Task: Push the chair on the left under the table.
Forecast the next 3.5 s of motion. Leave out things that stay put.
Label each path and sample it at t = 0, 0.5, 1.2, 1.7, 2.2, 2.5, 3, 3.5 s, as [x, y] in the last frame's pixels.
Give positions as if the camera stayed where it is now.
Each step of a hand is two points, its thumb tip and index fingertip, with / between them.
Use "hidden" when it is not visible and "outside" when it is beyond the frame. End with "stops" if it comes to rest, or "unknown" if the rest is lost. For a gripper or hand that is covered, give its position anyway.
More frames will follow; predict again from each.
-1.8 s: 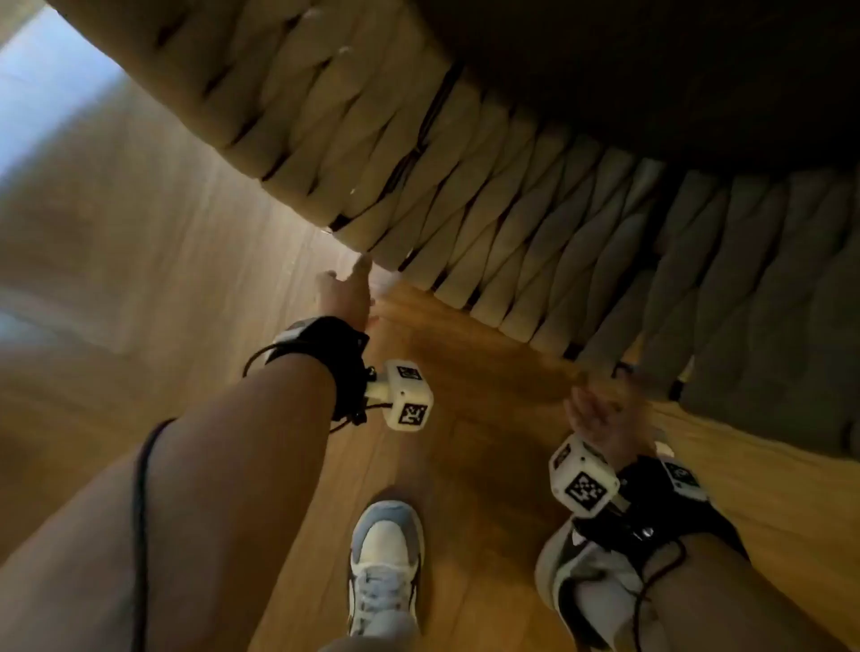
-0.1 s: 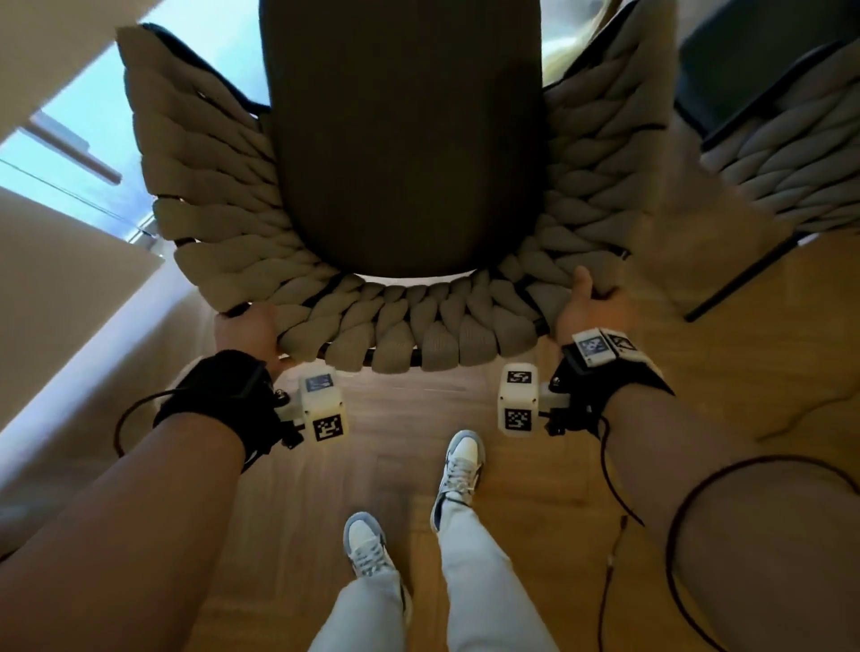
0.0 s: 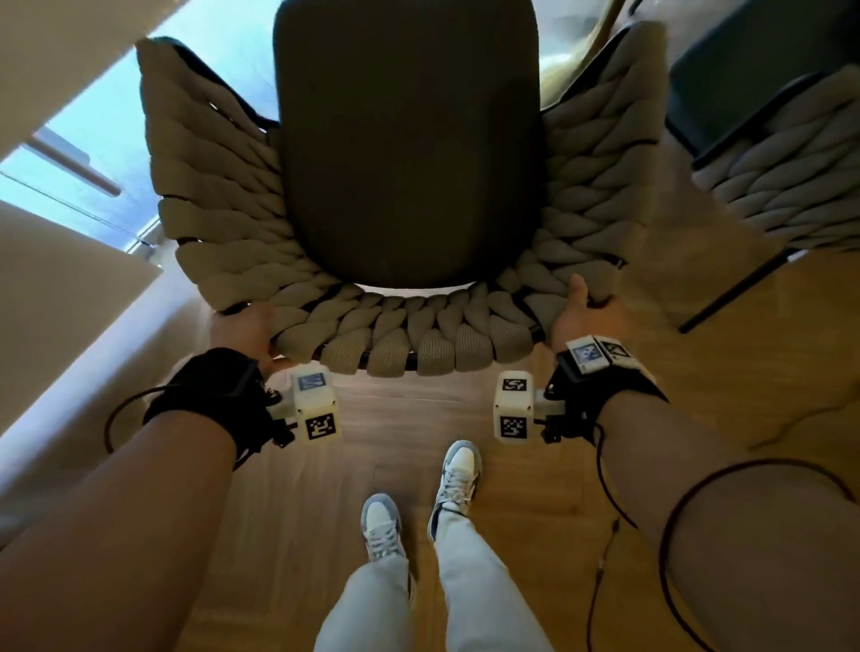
woven chair with gray seat: [410, 188] [424, 161] [414, 147] [429, 93] [451, 33] [449, 48] [459, 53] [496, 41]
left hand: [285, 298]/[271, 311] [272, 205]/[265, 210] [379, 299]/[373, 265] [376, 218]/[379, 189] [378, 132]/[374, 141] [250, 28]/[222, 56] [280, 18]/[257, 40] outside
right hand: [582, 277]/[586, 298] [574, 205]/[589, 246] [409, 283]/[424, 249] [400, 207]/[417, 191] [408, 104]/[422, 110] [627, 60]/[670, 87] [618, 87]/[633, 123] [641, 93]/[651, 137]

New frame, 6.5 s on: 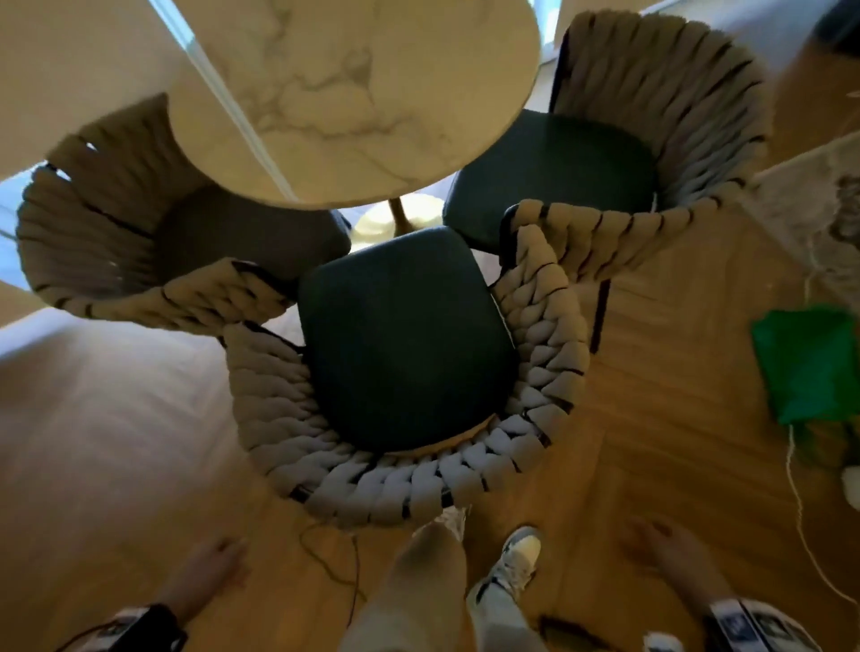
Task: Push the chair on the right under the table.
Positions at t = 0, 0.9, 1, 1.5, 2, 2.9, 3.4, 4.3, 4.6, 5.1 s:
woven chair with green seat: [578, 175] [578, 175] [578, 175] [578, 175] [578, 175] [586, 128] [570, 103] [544, 88] [544, 98] [546, 105]

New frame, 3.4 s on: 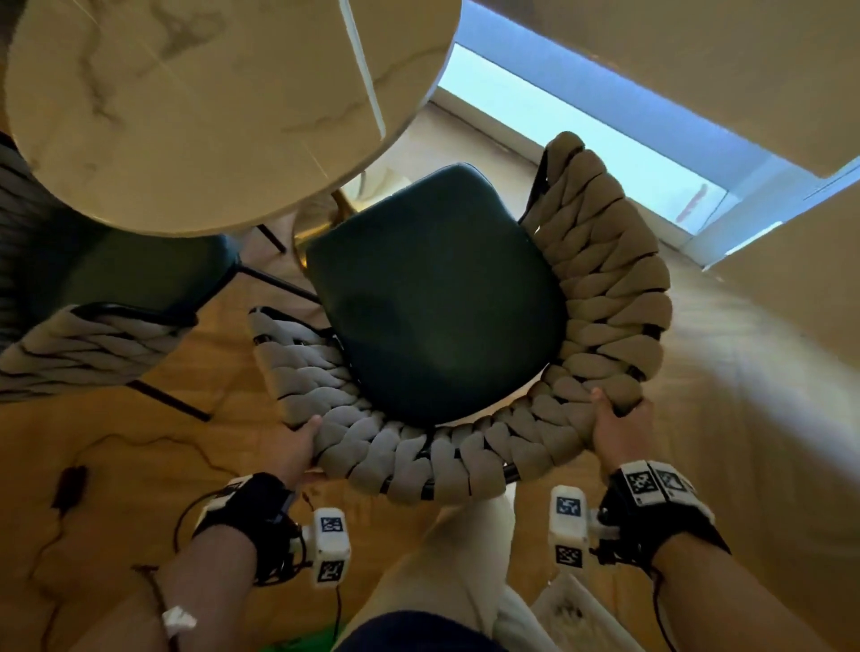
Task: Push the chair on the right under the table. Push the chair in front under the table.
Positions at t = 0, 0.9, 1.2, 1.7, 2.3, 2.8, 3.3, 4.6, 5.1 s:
woven chair with green seat: [446, 309] [484, 269] [470, 276] [466, 283] stops
left hand: [322, 415]/[321, 417] [420, 377]/[411, 398] [395, 392]/[383, 406] [399, 405]/[386, 412] [359, 433]/[364, 449] [157, 564]/[182, 565] outside outside outside
right hand: [596, 385]/[624, 393] [681, 270]/[699, 271] [655, 285]/[671, 289] [651, 292]/[667, 291] [697, 248]/[714, 254] [437, 306]/[436, 318] [161, 291]/[159, 298] outside/[11, 386] outside

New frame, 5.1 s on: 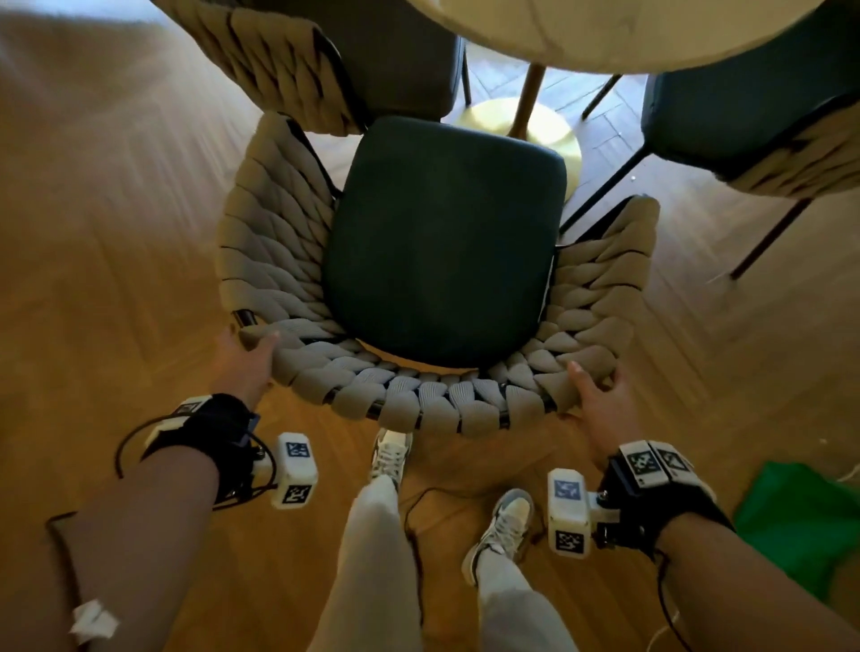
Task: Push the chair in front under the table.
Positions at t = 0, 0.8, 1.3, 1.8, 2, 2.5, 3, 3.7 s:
woven chair with green seat: [441, 262] [487, 294] [516, 287] stops
left hand: [277, 327]/[245, 323] [342, 354]/[332, 351] [374, 341]/[374, 339] [376, 328]/[358, 327] [376, 330]/[362, 326] [373, 330]/[358, 332] [363, 332]/[346, 336] [369, 334]/[357, 337]
right hand: [570, 362]/[592, 355] [652, 403]/[665, 403] [704, 379]/[704, 377] [704, 368]/[706, 370] [705, 369]/[705, 370] [703, 375]/[710, 375] [700, 380]/[707, 376] [689, 376]/[697, 377]

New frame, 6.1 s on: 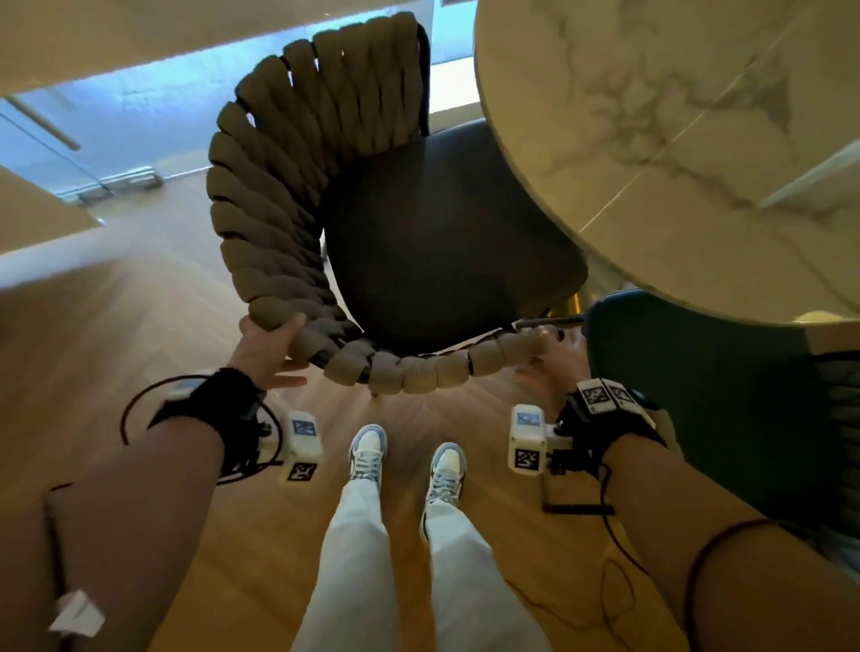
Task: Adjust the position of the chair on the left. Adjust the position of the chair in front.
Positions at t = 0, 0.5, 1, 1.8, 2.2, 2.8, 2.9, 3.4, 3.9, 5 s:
woven chair with gray seat: [417, 235] [413, 213] [417, 193] [417, 226] stops
woven chair with green seat: [726, 410] [726, 410] [726, 410] [726, 410] [725, 428] [749, 437] [744, 433] [747, 422] [753, 424] [739, 421]
left hand: [301, 316]/[271, 315] [282, 275]/[255, 267] [245, 219]/[236, 233] [666, 532]/[643, 526] [713, 499]/[639, 468] [695, 502]/[632, 489] [704, 507]/[637, 492] [715, 493]/[648, 475] [695, 495]/[639, 480] [711, 513]/[652, 503]
right hand: [535, 326]/[552, 322] [512, 312]/[536, 310] [491, 318]/[501, 317] outside outside outside outside outside outside outside

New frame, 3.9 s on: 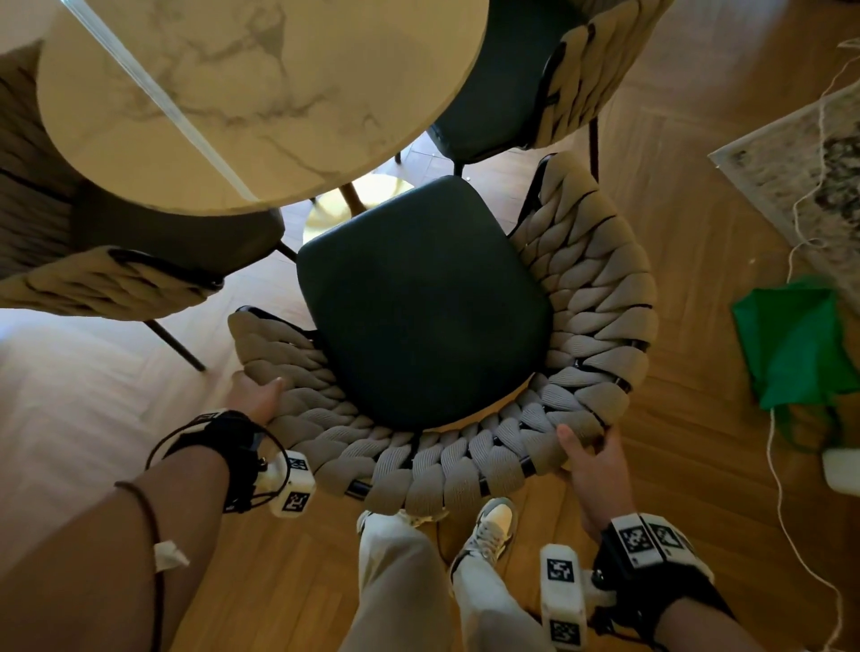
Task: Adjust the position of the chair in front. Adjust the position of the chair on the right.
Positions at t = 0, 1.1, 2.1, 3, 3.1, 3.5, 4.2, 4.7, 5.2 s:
woven chair with gray seat: [141, 239] [141, 239] [141, 239] [141, 239] [141, 239] [141, 239] [141, 239] [135, 210] [135, 216]
left hand: [284, 379]/[250, 381] [285, 390]/[249, 396] [283, 395]/[251, 398] [207, 459]/[216, 469] [171, 469]/[183, 480] outside outside outside outside
right hand: [560, 426]/[580, 400] [603, 376]/[632, 364] [608, 380]/[625, 365] [497, 406]/[491, 409] [425, 408]/[420, 409] [207, 393]/[208, 400] [75, 252]/[108, 262] [82, 266]/[118, 261] [82, 272]/[121, 268]

